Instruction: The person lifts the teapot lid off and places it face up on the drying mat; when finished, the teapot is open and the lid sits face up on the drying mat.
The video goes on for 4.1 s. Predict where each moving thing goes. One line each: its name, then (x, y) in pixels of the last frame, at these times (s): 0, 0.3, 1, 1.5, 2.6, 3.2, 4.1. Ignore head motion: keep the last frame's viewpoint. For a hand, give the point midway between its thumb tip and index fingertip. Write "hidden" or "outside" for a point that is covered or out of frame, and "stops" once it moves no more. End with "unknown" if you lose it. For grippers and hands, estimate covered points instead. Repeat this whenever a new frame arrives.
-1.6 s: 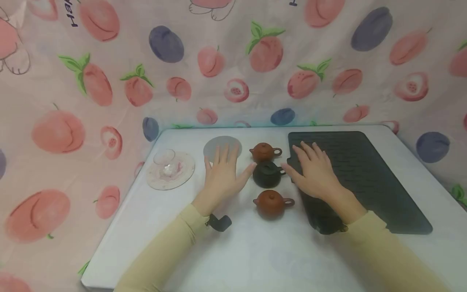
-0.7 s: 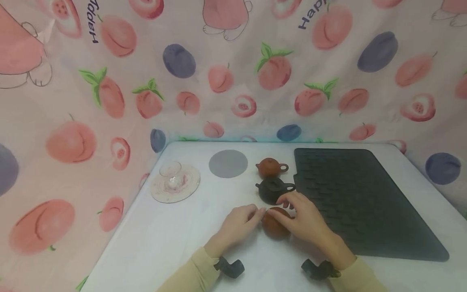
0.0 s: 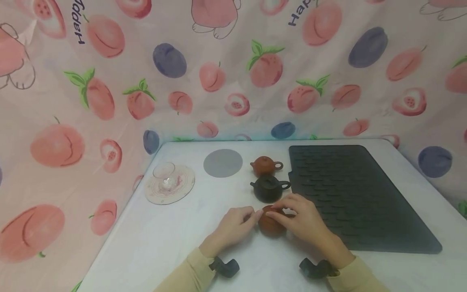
reddish-brown clay teapot lid: (272, 213) (272, 212) (274, 210) (277, 203) (285, 195) (295, 191) (309, 190)
right hand: (271, 213) (270, 213) (273, 209) (279, 200) (287, 189) (296, 182) (306, 179)

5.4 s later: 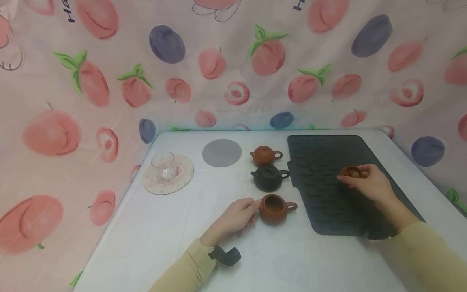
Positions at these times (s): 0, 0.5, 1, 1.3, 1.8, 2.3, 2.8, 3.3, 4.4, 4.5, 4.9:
reddish-brown clay teapot lid: (352, 173) (368, 169) (378, 168) stops
left hand: (259, 208) (259, 207) (259, 206) (259, 206) (258, 207) (256, 208) (253, 201) (253, 177) stops
right hand: (349, 172) (368, 170) (377, 169) (378, 169) (377, 167) (318, 156) (279, 164) (270, 169) stops

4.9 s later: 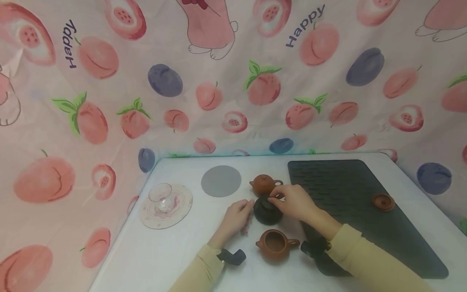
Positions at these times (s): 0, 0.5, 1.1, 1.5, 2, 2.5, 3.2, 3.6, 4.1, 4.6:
black teapot lid: (268, 203) (268, 201) (272, 198) (273, 193) (275, 192) (274, 192) (277, 192) (283, 189) (285, 188) (287, 188)
right hand: (270, 200) (272, 195) (275, 191) (276, 190) (277, 188) (275, 185) (275, 187) (276, 189) (279, 186) (280, 187)

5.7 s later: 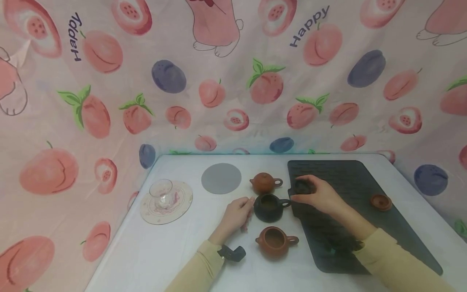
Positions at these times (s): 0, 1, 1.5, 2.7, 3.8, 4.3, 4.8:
black teapot lid: (304, 187) (331, 194) (340, 201) hidden (345, 203) (345, 203) hidden
left hand: (253, 205) (253, 205) (253, 205) (253, 205) (252, 183) stops
right hand: (295, 186) (323, 193) (334, 201) (328, 189) (264, 174) stops

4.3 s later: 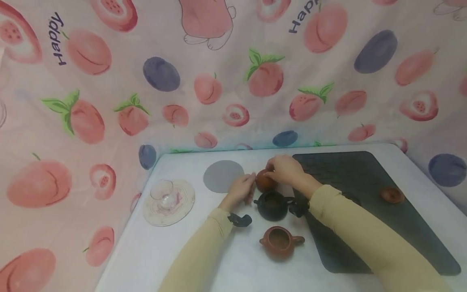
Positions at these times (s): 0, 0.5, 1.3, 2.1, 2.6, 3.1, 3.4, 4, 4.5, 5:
reddish-brown clay teapot lid: (267, 174) (268, 173) (272, 172) (273, 171) (275, 172) (278, 171) (281, 171) (288, 171) (305, 167) (311, 175)
right hand: (267, 173) (266, 171) (274, 168) (275, 168) (277, 169) (279, 166) (279, 163) (287, 164) (297, 164) (303, 178)

